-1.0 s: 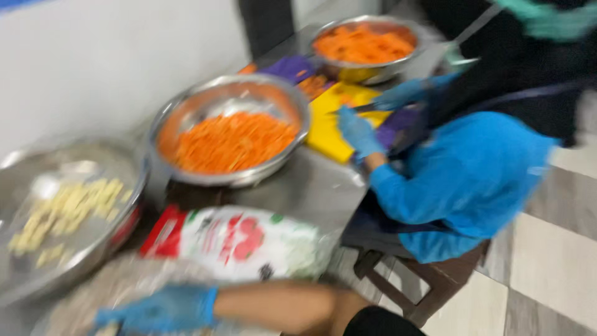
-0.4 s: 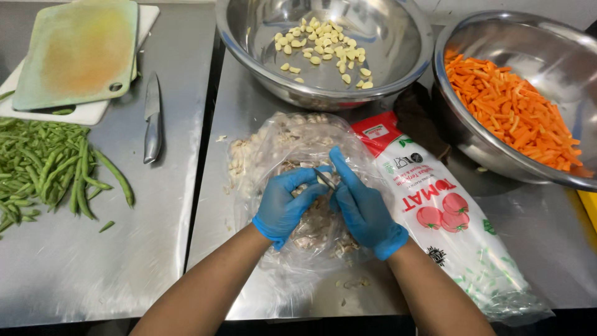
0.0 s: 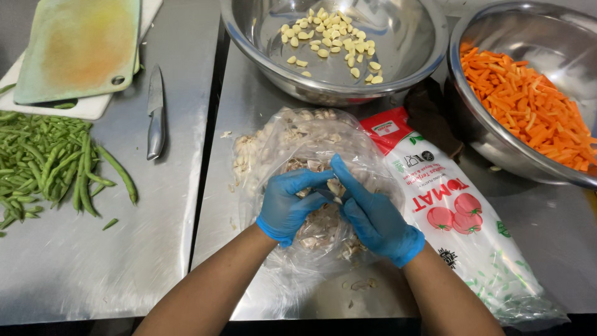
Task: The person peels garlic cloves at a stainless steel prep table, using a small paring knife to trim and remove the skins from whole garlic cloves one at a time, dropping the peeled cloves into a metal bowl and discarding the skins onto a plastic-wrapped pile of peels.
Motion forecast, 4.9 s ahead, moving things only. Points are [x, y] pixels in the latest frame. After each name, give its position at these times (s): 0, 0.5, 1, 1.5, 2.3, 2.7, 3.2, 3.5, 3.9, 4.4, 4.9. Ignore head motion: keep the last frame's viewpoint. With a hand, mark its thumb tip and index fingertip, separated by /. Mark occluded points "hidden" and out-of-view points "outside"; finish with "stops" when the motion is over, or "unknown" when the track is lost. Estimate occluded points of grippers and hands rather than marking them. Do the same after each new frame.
small paring knife: [334, 196] [331, 189] [348, 174] [337, 190] [334, 196] [332, 188] [334, 190] [329, 188] [340, 188] [338, 195] [339, 194]
left hand: [325, 198]/[334, 178] [331, 198]/[332, 189] [333, 194]/[340, 181] [326, 190]/[335, 175] [336, 204]/[328, 180] [334, 200]/[329, 185] [330, 196]/[327, 185] [329, 200]/[331, 191] [332, 196]/[334, 194] [332, 201]/[333, 193] [332, 201]/[331, 195]
right hand: [348, 206]/[341, 164] [346, 201]/[336, 174] [355, 189]/[345, 163] [352, 201]/[346, 157] [345, 209]/[327, 187] [344, 206]/[330, 186] [345, 202]/[337, 168] [342, 202]/[331, 170] [349, 204]/[332, 177] [347, 211]/[328, 177] [349, 209]/[332, 175]

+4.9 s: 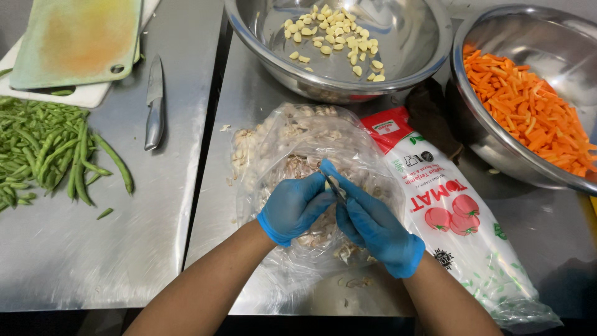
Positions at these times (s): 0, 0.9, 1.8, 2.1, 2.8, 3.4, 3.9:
small paring knife: [338, 190] [330, 188] [339, 173] [351, 184] [336, 184] [338, 187] [358, 179]
garlic clove: [329, 185] [334, 183] [337, 176] [330, 179] [339, 178] [341, 183] [347, 193]
left hand: [331, 197]/[329, 191] [330, 194]/[336, 198] [331, 182]/[331, 177] [330, 186]/[332, 177] [327, 183]/[332, 176] [329, 189]/[333, 184] [339, 199]/[346, 190]
right hand: [347, 206]/[332, 171] [342, 202]/[337, 165] [351, 191]/[337, 175] [358, 188]/[342, 193] [352, 194]/[342, 161] [348, 197]/[337, 173] [365, 187]/[353, 186]

